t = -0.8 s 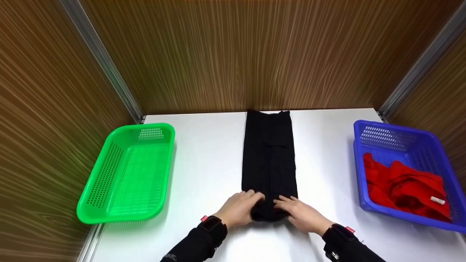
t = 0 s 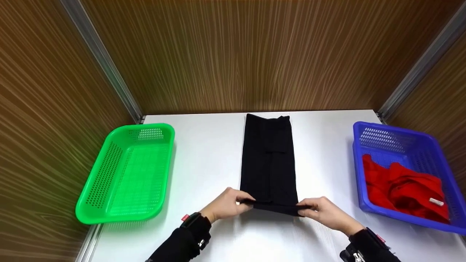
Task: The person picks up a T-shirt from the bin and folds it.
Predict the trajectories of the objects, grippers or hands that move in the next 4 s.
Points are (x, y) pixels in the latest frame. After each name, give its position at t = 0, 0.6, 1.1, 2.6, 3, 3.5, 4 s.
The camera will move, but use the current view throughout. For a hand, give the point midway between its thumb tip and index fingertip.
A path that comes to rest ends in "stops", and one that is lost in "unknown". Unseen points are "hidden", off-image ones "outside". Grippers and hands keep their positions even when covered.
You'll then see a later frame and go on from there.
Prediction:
black T-shirt: (269, 166) (269, 186) (269, 186) (268, 186) (268, 186) (267, 189) (265, 196)
left hand: (257, 203) (256, 197) (256, 182) (244, 229) (244, 221) (240, 197) (242, 170)
right hand: (300, 210) (296, 203) (295, 185) (294, 226) (300, 223) (301, 203) (298, 176)

